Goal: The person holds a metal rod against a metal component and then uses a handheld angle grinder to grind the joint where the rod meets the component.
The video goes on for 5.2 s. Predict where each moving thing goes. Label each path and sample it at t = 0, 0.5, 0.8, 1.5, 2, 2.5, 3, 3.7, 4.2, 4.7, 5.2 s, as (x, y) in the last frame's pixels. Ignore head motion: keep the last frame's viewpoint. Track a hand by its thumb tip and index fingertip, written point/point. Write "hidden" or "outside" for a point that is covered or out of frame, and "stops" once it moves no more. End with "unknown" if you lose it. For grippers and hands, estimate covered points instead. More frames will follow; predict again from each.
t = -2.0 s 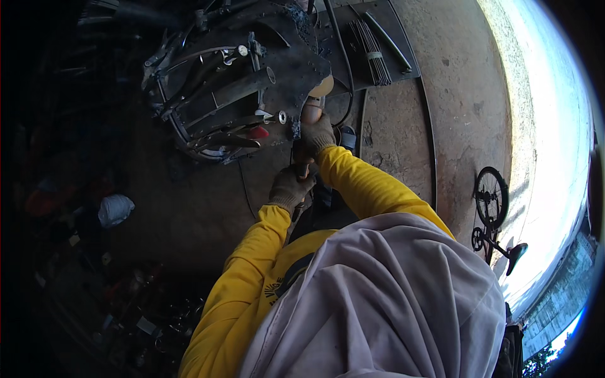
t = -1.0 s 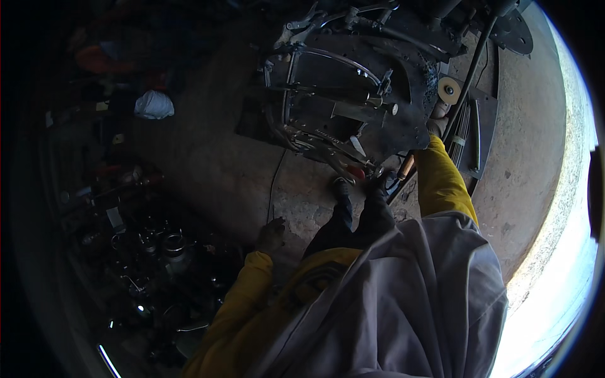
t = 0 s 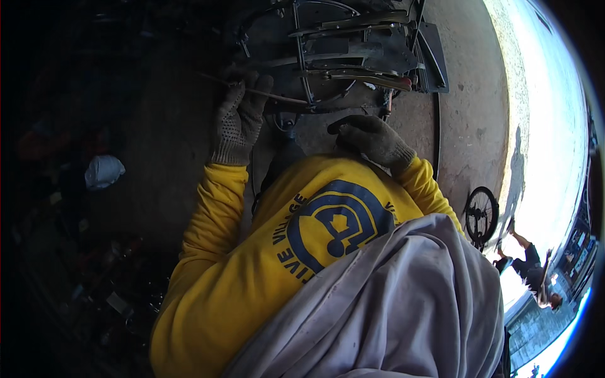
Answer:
thin curved metal rod: (253, 91) (254, 85) (260, 86) (263, 86) (262, 86) (272, 81) (277, 76) (277, 73) (286, 69) (281, 75) (264, 81)
left hand: (234, 87)/(236, 68) (251, 84)/(261, 72) (261, 90)/(267, 75) (266, 90)/(271, 81) (263, 92)/(270, 78) (280, 91)/(281, 85) (283, 87)/(284, 84) (282, 82)/(265, 51) (289, 88)/(264, 44) (287, 90)/(265, 46) (272, 87)/(250, 45)
right hand: (344, 127)/(336, 131) (291, 111)/(277, 116) (289, 113)/(278, 112) (285, 121)/(284, 111) (277, 123)/(283, 116) (296, 112)/(285, 115) (302, 111)/(289, 105) (309, 113)/(291, 105) (315, 105)/(296, 101) (314, 107)/(293, 98) (290, 105)/(272, 104)

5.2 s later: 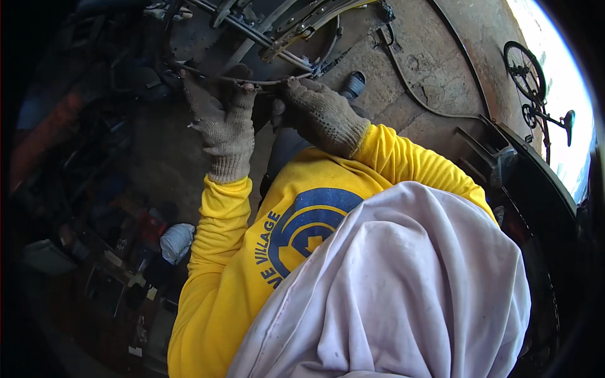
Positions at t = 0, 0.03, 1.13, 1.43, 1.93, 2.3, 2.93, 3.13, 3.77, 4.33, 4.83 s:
thin curved metal rod: (243, 81) (244, 81) (245, 72) (244, 71) (237, 65) (244, 66) (246, 75) (245, 75) (246, 77) (250, 77) (268, 60)
left hand: (256, 81)/(197, 63) (256, 82)/(195, 65) (258, 94)/(247, 64) (255, 89)/(246, 65) (210, 74)/(220, 67) (214, 61)/(226, 56) (193, 63)/(211, 58) (192, 63)/(210, 56) (194, 66)/(207, 58) (199, 64)/(212, 60) (231, 56)/(247, 57)
right hand: (290, 82)/(272, 94) (288, 86)/(272, 96) (281, 108)/(276, 81) (284, 107)/(276, 79) (288, 106)/(294, 80) (291, 109)/(296, 80) (285, 81)/(273, 81) (279, 87)/(272, 82) (280, 83)/(266, 82) (287, 80)/(270, 84) (302, 96)/(311, 76)

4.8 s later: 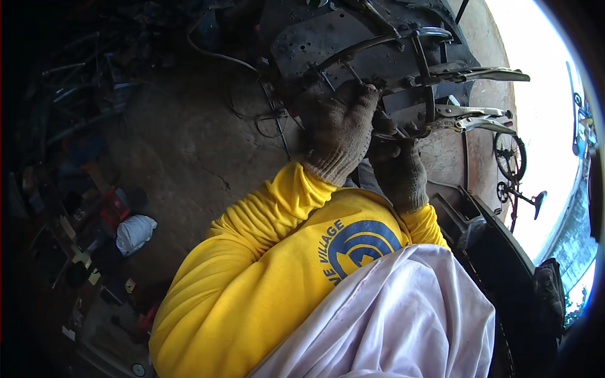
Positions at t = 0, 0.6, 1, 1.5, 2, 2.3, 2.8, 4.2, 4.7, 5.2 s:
orange angle grinder: hidden hidden hidden hidden hidden hidden (434, 74) (479, 100) (515, 107) (503, 104)
thin curved metal rod: (376, 106) (387, 108) (379, 111) (364, 107) (362, 106) (345, 126) (433, 159) hidden hidden hidden
left hand: (371, 92)/(379, 100) (380, 96)/(385, 98) (375, 88)/(382, 94) (341, 74)/(350, 80) (334, 71)/(341, 71) (326, 99)/(333, 91) (429, 169)/(433, 153) (503, 147)/(491, 123) (532, 162)/(524, 139) (522, 151)/(516, 134)
right hand: (380, 145)/(385, 130) (428, 142)/(382, 119) (421, 141)/(384, 123) (369, 141)/(374, 123) (365, 145)/(373, 121) (388, 145)/(367, 142) (434, 121)/(429, 122) (468, 158)/(473, 152) (509, 181)/(500, 152) (514, 164)/(498, 136)

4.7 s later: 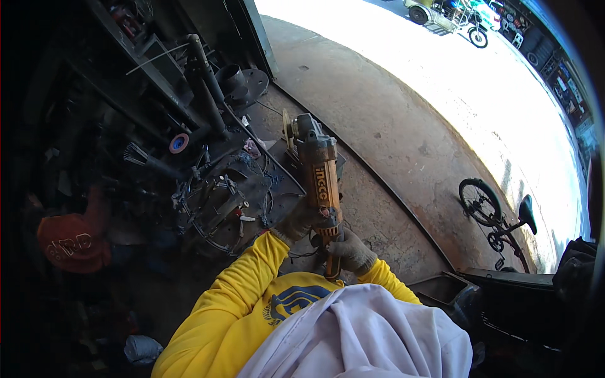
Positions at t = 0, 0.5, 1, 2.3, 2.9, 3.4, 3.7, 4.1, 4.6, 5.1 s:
orange angle grinder: (321, 180) (327, 185) (353, 187) (327, 190) (322, 191) stops
left hand: (328, 214)/(336, 199) (333, 212)/(335, 200) (353, 226)/(346, 205) (269, 197)/(268, 187) stops
right hand: (327, 248)/(316, 229) (338, 229)/(333, 215) (327, 193)/(337, 178) (312, 202)/(317, 183) (310, 204)/(315, 185) stops

